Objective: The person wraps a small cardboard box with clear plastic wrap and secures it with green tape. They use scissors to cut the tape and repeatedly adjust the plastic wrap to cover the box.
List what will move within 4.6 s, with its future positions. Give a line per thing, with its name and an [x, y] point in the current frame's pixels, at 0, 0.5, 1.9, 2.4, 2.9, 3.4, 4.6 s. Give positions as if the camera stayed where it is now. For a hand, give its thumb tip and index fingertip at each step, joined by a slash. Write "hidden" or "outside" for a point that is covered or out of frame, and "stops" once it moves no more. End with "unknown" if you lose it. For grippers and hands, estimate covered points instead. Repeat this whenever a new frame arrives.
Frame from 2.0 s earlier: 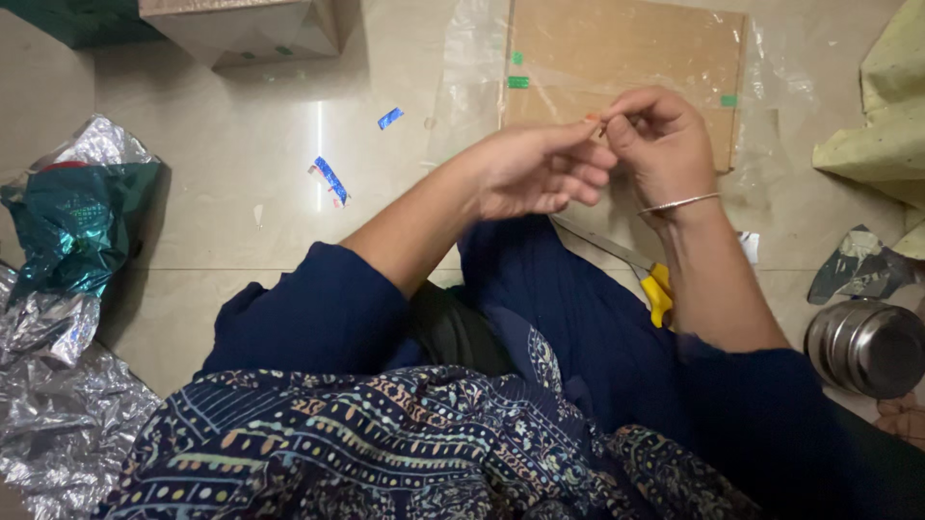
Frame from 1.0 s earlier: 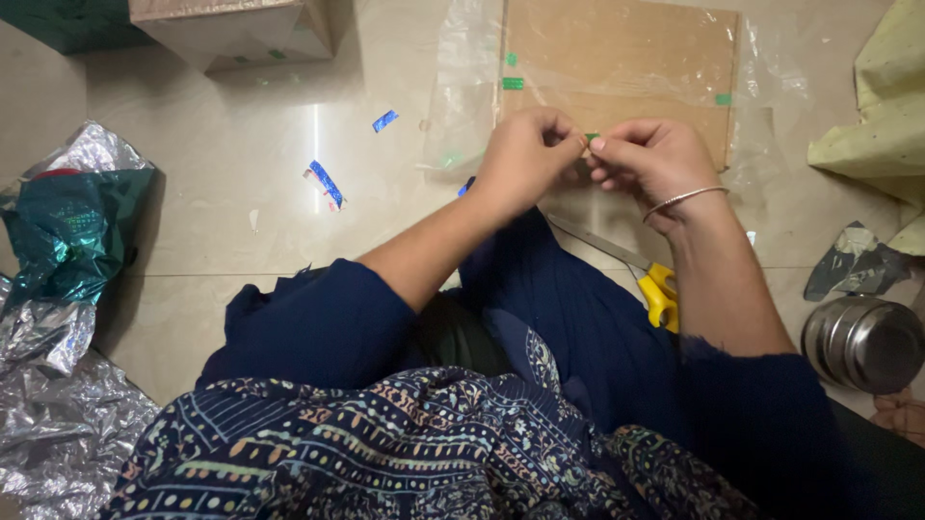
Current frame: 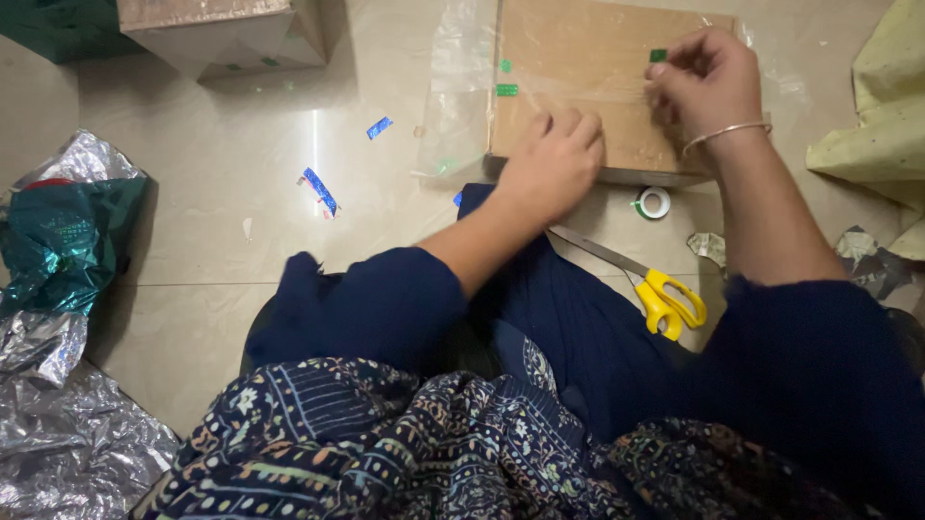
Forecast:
small piece of green tape: [658, 56] hidden hidden hidden hidden [605, 84] hidden
left hand: [588, 161]/[589, 139] [601, 190]/[610, 113] [579, 183]/[597, 128] [578, 181]/[594, 125] [572, 188]/[589, 127] [571, 172]/[596, 127] [576, 174]/[594, 133]
right hand: [654, 68]/[670, 59] [632, 92]/[642, 86] [617, 109]/[617, 91] [611, 118]/[611, 106] [605, 125]/[603, 103] [611, 95]/[617, 108] [594, 119]/[614, 128]

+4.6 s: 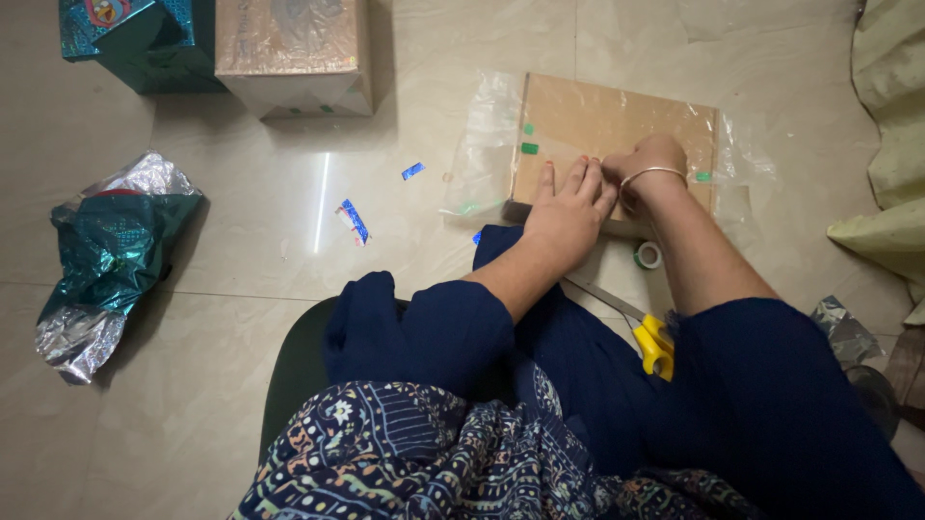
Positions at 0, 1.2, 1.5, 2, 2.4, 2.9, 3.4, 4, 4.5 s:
yellow-handled scissors: [645, 326] [645, 326] [625, 314] [648, 329] [644, 330] [645, 332] [654, 325] [715, 301] [700, 336]
left hand: [590, 219]/[609, 182] [589, 242]/[607, 172] [573, 277]/[556, 212] [540, 306]/[522, 279] [548, 319]/[536, 301] [550, 318]/[540, 305] [545, 316]/[536, 307] [513, 274]/[511, 268] [527, 285]/[515, 289]
right hand: [610, 166]/[629, 175] [644, 226]/[655, 229] [654, 340]/[658, 310] [666, 363]/[676, 329] [646, 360]/[659, 336] [643, 361]/[658, 341] [668, 354]/[671, 340] [728, 322]/[719, 303] [720, 343]/[720, 336]

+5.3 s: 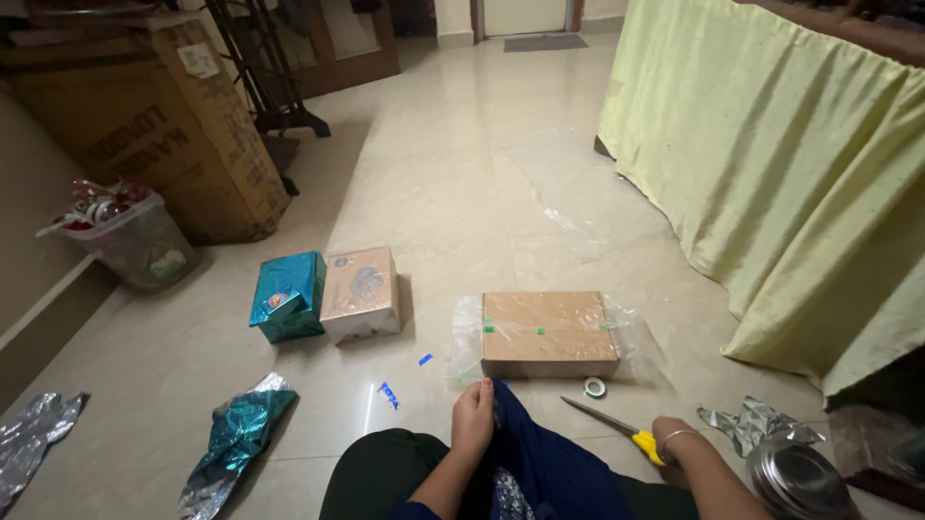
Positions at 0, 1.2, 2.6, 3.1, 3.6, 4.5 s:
yellow-handled scissors: [640, 438] [605, 413] hidden hidden [591, 396] [591, 396]
left hand: [488, 380]/[496, 401] [486, 376]/[496, 396] [477, 350]/[492, 373] [478, 347]/[492, 371] [476, 356]/[486, 361] [472, 270]/[477, 261]

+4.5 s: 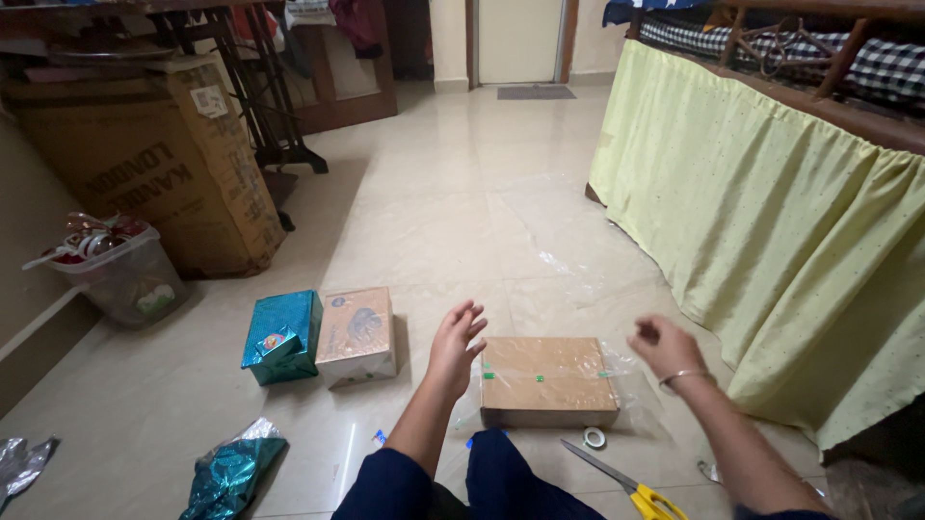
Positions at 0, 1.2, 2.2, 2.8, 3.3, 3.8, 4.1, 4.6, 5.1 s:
left hand: [467, 312]/[471, 302] [543, 314]/[547, 303] outside outside [806, 209]/[808, 214] [527, 192]/[534, 201] [466, 218]/[466, 208] [475, 305]/[475, 309] [508, 407]/[510, 411]
right hand: [630, 341]/[640, 328] outside outside outside outside [852, 174]/[903, 171] [656, 236]/[682, 221] [623, 408]/[629, 393] [635, 485]/[639, 475]

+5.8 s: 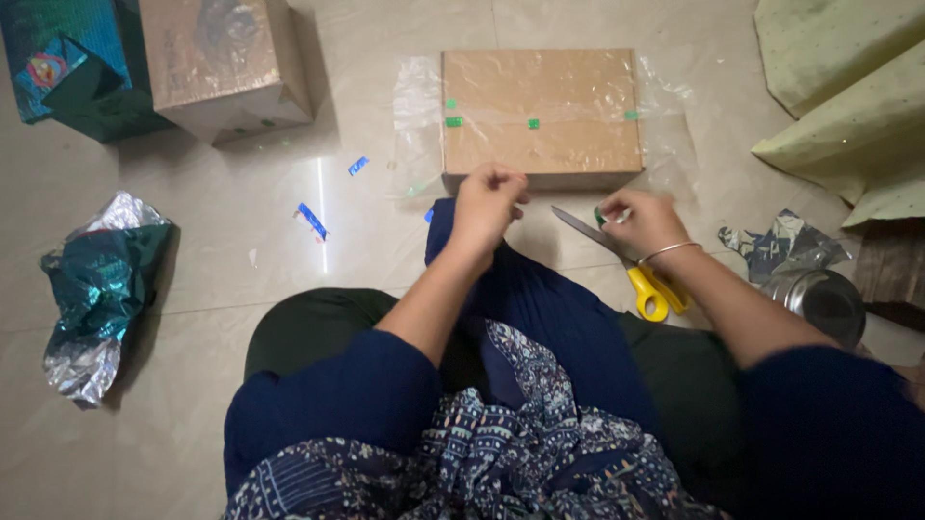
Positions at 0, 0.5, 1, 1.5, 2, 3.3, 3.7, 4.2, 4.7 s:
roll of green tape: [608, 215] [633, 218] [636, 224] [639, 204] [635, 203] [642, 211] stops
left hand: [524, 176]/[524, 175] [611, 221]/[623, 194] [627, 242]/[633, 211] [616, 221]/[624, 185] [609, 213]/[615, 185] [621, 229]/[638, 201] [620, 231]/[626, 216] [623, 229]/[630, 197] [619, 228]/[621, 210]
right hand: [602, 224]/[601, 206] [655, 228]/[652, 209] [662, 216]/[671, 210] [680, 198]/[677, 193] [672, 203]/[674, 197] [673, 194]/[652, 193] stops

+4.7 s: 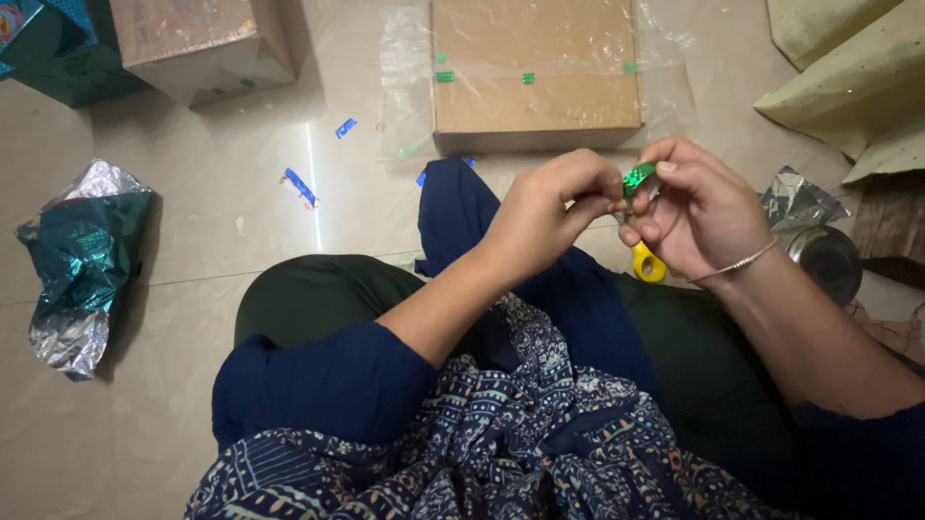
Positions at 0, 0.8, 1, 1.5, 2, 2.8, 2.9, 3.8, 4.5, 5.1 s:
roll of green tape: [637, 183] [639, 184] [637, 183] [635, 193] [633, 195] [637, 188] [633, 189] [635, 183] [638, 187] [657, 167]
left hand: [614, 203]/[616, 183] [622, 203]/[616, 174] [613, 188]/[627, 163] [606, 196]/[611, 185] [603, 197]/[605, 176] [615, 203]/[600, 161] [616, 209]/[608, 175] [609, 190]/[585, 185] [596, 195]/[587, 191] [592, 187]/[588, 188]
right hand: [670, 168]/[651, 164] [672, 166]/[653, 162] [668, 169]/[651, 166] [663, 171]/[645, 172] [659, 170]/[639, 171] [664, 161]/[642, 168] [657, 162]/[637, 169] [654, 170]/[644, 160] [651, 198]/[646, 186] [664, 187]/[666, 170]

